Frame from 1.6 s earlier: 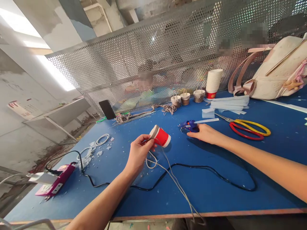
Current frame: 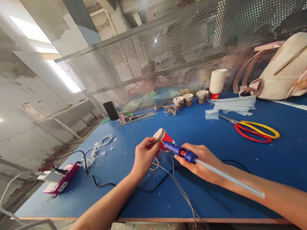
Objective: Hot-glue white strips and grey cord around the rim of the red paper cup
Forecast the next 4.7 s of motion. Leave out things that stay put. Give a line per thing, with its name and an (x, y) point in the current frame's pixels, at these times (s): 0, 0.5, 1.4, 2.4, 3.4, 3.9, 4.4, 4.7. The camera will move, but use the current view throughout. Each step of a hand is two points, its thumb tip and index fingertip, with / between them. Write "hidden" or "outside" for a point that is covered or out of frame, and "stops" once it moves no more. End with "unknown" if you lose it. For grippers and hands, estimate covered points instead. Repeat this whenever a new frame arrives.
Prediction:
blue hot glue gun: (180, 152) (183, 147) (186, 144) (184, 149) (182, 152) (189, 138) stops
right hand: (183, 156)/(187, 159) (185, 152)/(191, 157) (186, 148)/(193, 155) (185, 153)/(190, 158) (184, 156)/(189, 160) (188, 143)/(193, 152) (188, 144)/(192, 153) (188, 143)/(188, 150)

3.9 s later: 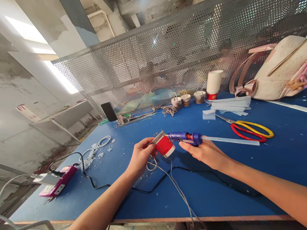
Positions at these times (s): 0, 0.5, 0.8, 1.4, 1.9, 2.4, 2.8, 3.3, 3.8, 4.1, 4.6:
red paper cup: (164, 144) (163, 145) (163, 144) (161, 140) (161, 138) (159, 139) (166, 152) (169, 156) stops
blue hot glue gun: (185, 138) (185, 139) (186, 138) (188, 131) stops
grey cord: (174, 181) (174, 181) (174, 181) (173, 180) (174, 181) (175, 185) (193, 188) stops
left hand: (161, 147)/(166, 143) (161, 147)/(165, 143) (160, 148)/(164, 143) (160, 144)/(162, 140) (161, 143)/(162, 141) (162, 147)/(165, 145) (168, 150)/(170, 149) (169, 150)/(172, 150) (167, 149)/(170, 150) (167, 149)/(170, 149) (165, 148)/(167, 149)
right hand: (186, 144)/(190, 153) (186, 145)/(189, 153) (186, 144)/(186, 150) (188, 134)/(190, 140) (200, 139)/(215, 146) (166, 152)/(170, 150) (176, 146)/(176, 151) (176, 145)/(179, 150) (179, 143)/(180, 148) stops

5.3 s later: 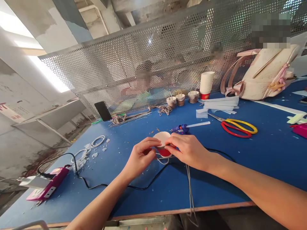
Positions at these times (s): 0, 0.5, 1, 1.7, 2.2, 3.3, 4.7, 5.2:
red paper cup: (164, 145) (161, 145) (163, 150) (163, 150) (161, 145) (158, 139) stops
blue hot glue gun: (181, 130) (181, 130) (181, 130) (181, 130) (181, 130) (185, 131) (178, 151) (177, 154)
grey cord: (189, 183) (190, 185) (190, 185) (190, 185) (190, 185) (180, 175) (183, 177) (183, 177)
left hand: (161, 151)/(169, 148) (163, 149)/(163, 148) (163, 150)/(165, 150) (165, 151)/(164, 152) (164, 147)/(162, 149) (160, 142)/(159, 143) (163, 144)/(162, 144) (162, 144)/(162, 145)
right hand: (172, 146)/(171, 147) (174, 147)/(173, 149) (173, 145)/(175, 150) (173, 146)/(176, 150) (172, 150)/(171, 153) (186, 136)/(187, 140) (182, 155)/(184, 156) (183, 156)/(185, 158)

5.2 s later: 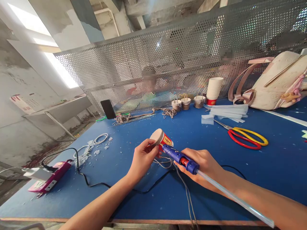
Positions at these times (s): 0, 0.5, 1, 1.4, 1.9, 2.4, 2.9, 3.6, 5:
red paper cup: (163, 140) (163, 143) (163, 144) (164, 145) (163, 146) (163, 145) (163, 145) (162, 144) (164, 149)
blue hot glue gun: (180, 159) (185, 150) (186, 148) (187, 148) (188, 147) (186, 150) (186, 153) (191, 130) (190, 134)
left hand: (165, 147)/(165, 147) (165, 148)/(166, 145) (162, 150)/(167, 145) (161, 151)/(167, 146) (160, 151)/(167, 146) (161, 151)/(167, 145) (161, 151)/(167, 145) (161, 147)/(165, 143) (165, 152)/(170, 150)
right hand: (185, 161)/(188, 163) (185, 155)/(191, 160) (186, 153)/(194, 160) (186, 153)/(196, 161) (188, 152)/(192, 158) (186, 155)/(195, 162) (186, 157)/(192, 163) (190, 133)/(192, 141) (178, 146)/(174, 150)

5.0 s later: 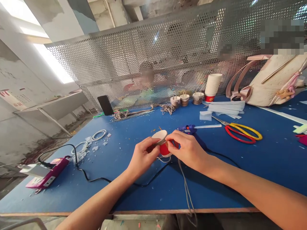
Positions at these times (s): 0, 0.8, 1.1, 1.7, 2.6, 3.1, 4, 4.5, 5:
red paper cup: (163, 144) (164, 148) (165, 149) (165, 149) (159, 138) (161, 141) (162, 143) (163, 144) (158, 136)
grey cord: (185, 181) (185, 181) (185, 181) (185, 180) (185, 183) (183, 181) (183, 181) (183, 181) (173, 176)
left hand: (163, 148)/(169, 145) (165, 149)/(169, 149) (164, 149)/(169, 149) (165, 150)/(168, 154) (165, 146)/(167, 146) (165, 147)/(166, 148) (166, 148)/(167, 148) (168, 148)/(167, 149) (161, 140)/(161, 141)
right hand: (177, 142)/(173, 146) (178, 141)/(178, 147) (176, 142)/(178, 147) (176, 145)/(175, 144) (170, 144)/(168, 140) (173, 141)/(174, 146) (172, 142)/(175, 147) (174, 139)/(175, 145) (194, 153)/(195, 158)

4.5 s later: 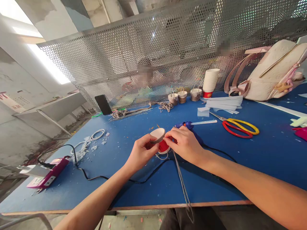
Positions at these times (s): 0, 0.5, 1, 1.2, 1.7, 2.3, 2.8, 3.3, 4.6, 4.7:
red paper cup: (161, 141) (155, 134) (156, 134) (157, 134) (156, 135) (157, 136) (157, 135) (160, 138) stops
blue hot glue gun: (186, 126) (186, 126) (185, 128) (185, 127) (179, 142) (178, 144) (178, 146) (180, 142) (180, 141) (179, 144)
grey cord: (181, 177) (171, 173) (172, 174) (171, 171) (171, 171) stops
left hand: (165, 146)/(164, 146) (159, 138)/(159, 139) (160, 139)/(160, 136) (160, 139)/(160, 136) (161, 137)/(161, 138) (162, 139)/(162, 139) (162, 139)/(162, 139) (161, 140)/(163, 138) stops
right hand: (171, 137)/(172, 142) (190, 149)/(191, 154) (189, 136)/(192, 136) (188, 132)/(189, 136) (180, 146)/(188, 153) (179, 147)/(186, 152) (179, 149)/(185, 153) (179, 145)/(188, 152) stops

